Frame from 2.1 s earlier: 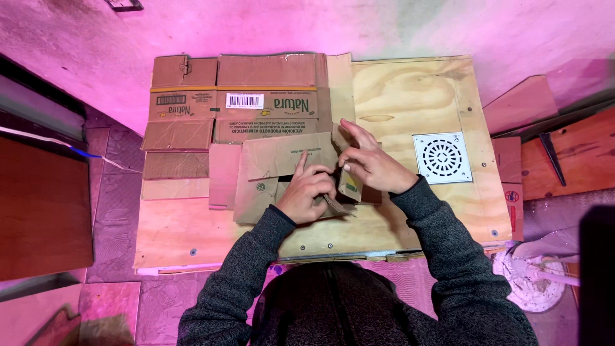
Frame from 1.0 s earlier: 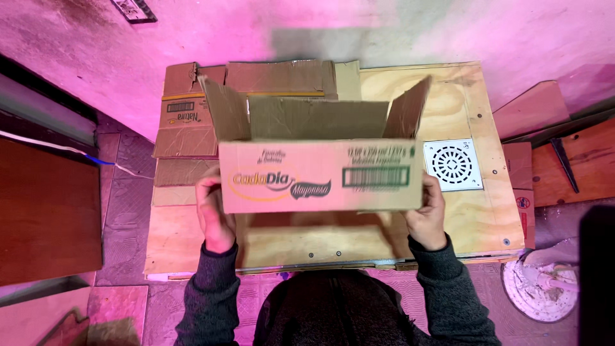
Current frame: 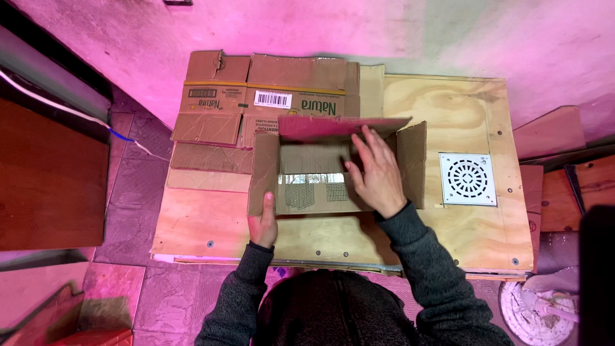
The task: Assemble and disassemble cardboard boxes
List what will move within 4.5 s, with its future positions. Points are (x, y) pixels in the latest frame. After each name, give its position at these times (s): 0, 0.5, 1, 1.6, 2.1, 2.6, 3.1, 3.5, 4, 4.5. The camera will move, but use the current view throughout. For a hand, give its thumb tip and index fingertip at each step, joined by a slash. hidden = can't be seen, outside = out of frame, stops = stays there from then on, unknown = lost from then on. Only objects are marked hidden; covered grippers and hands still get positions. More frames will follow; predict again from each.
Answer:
CadaDia mayonnaise cardboard box: (332, 168) (342, 178) (348, 166) (352, 162) (349, 172) (349, 176) (368, 183) (366, 185) (369, 185) (468, 159)
left hand: (269, 196)/(265, 182) (272, 190)/(257, 164) (271, 190)/(262, 165) (329, 211)/(321, 183) (355, 196)/(351, 176) (362, 199)/(363, 182) (380, 212)/(383, 202) (378, 212)/(384, 203) (321, 178)/(301, 157) (370, 148)/(369, 128)
right hand: (348, 167)/(354, 140) (363, 200)/(350, 188) (370, 194)/(372, 133) (380, 143)/(394, 106) (383, 175)/(375, 169) (398, 196)/(393, 179) (397, 194)/(403, 176) (386, 182)/(393, 159) (407, 206)/(424, 183) (498, 207)/(480, 201)

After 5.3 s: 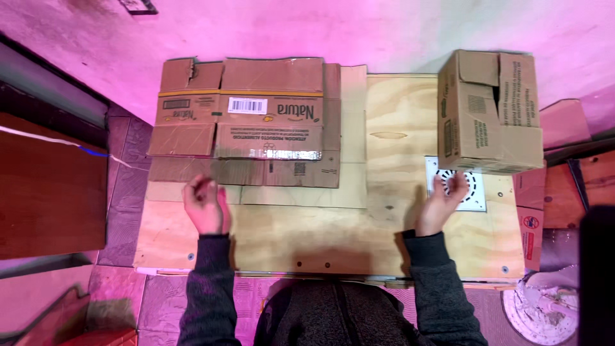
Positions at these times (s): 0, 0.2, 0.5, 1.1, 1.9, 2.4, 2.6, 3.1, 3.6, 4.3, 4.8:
Natura cardboard box: (239, 108) (239, 108) (251, 109) (291, 120) (288, 146) (284, 137) (287, 134) (292, 122) (298, 139) (284, 162) (282, 169)
left hand: (214, 181)/(202, 174) (180, 134)/(163, 127) (191, 112)/(171, 105) (215, 121)/(205, 100) (230, 170)/(200, 145) (217, 153)/(207, 133) (227, 148)/(207, 125) (243, 158)/(240, 116) (276, 181)/(269, 143) (325, 185)/(317, 168) (329, 202)/(320, 190)
right hand: (435, 174)/(455, 172) (341, 147)/(350, 133) (324, 113)/(342, 105) (378, 153)/(397, 135) (362, 171)/(402, 125) (365, 149)/(387, 120) (345, 137)/(372, 102) (315, 103)/(335, 59) (342, 147)/(354, 139) (337, 204)/(324, 164) (346, 185)/(351, 163)

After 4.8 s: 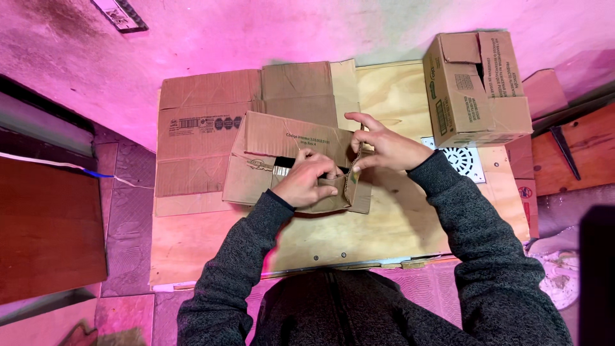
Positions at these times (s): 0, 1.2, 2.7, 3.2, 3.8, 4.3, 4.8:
Natura cardboard box: (291, 161) (302, 155) (308, 146) (304, 137) (307, 136) (308, 143) (310, 155)
left hand: (337, 192)/(327, 181) (287, 150)/(264, 130) (250, 173)/(247, 164) (254, 176)/(241, 157) (290, 166)/(290, 153) (336, 160)/(329, 141) (350, 185)/(345, 175)
right hand: (352, 172)/(353, 151) (363, 167)/(366, 152) (310, 164)/(307, 133) (307, 167)/(306, 116) (324, 120)/(330, 83) (394, 146)/(394, 128) (362, 167)/(360, 153)

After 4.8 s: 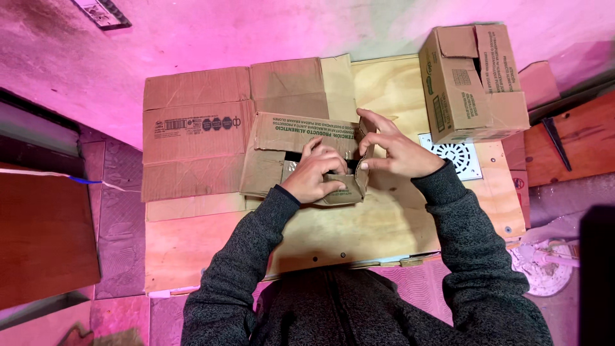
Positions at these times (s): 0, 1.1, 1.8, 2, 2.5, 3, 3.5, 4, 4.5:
Natura cardboard box: (306, 159) (311, 167) (385, 121) (508, 75) (507, 58) (491, 66) stops
brown cardboard box with black octagon labels: (226, 120) (226, 120) (226, 120) (226, 120) (226, 120) (226, 120) (258, 129) (313, 102) (312, 116)
left hand: (347, 187)/(342, 176) (342, 165)/(329, 163) (267, 135)/(280, 117) (290, 154)/(297, 141) (252, 178)/(248, 166) (196, 154)/(181, 143) (186, 150)/(165, 143) (201, 123)/(186, 116) (176, 138)/(190, 133)
right hand: (360, 169)/(357, 155) (376, 153)/(380, 138) (435, 166)/(433, 150) (518, 132)/(521, 128) (483, 111)/(511, 120) (316, 148)/(333, 128) (339, 134)/(343, 123) (409, 145)/(419, 129) (446, 129)/(426, 105)

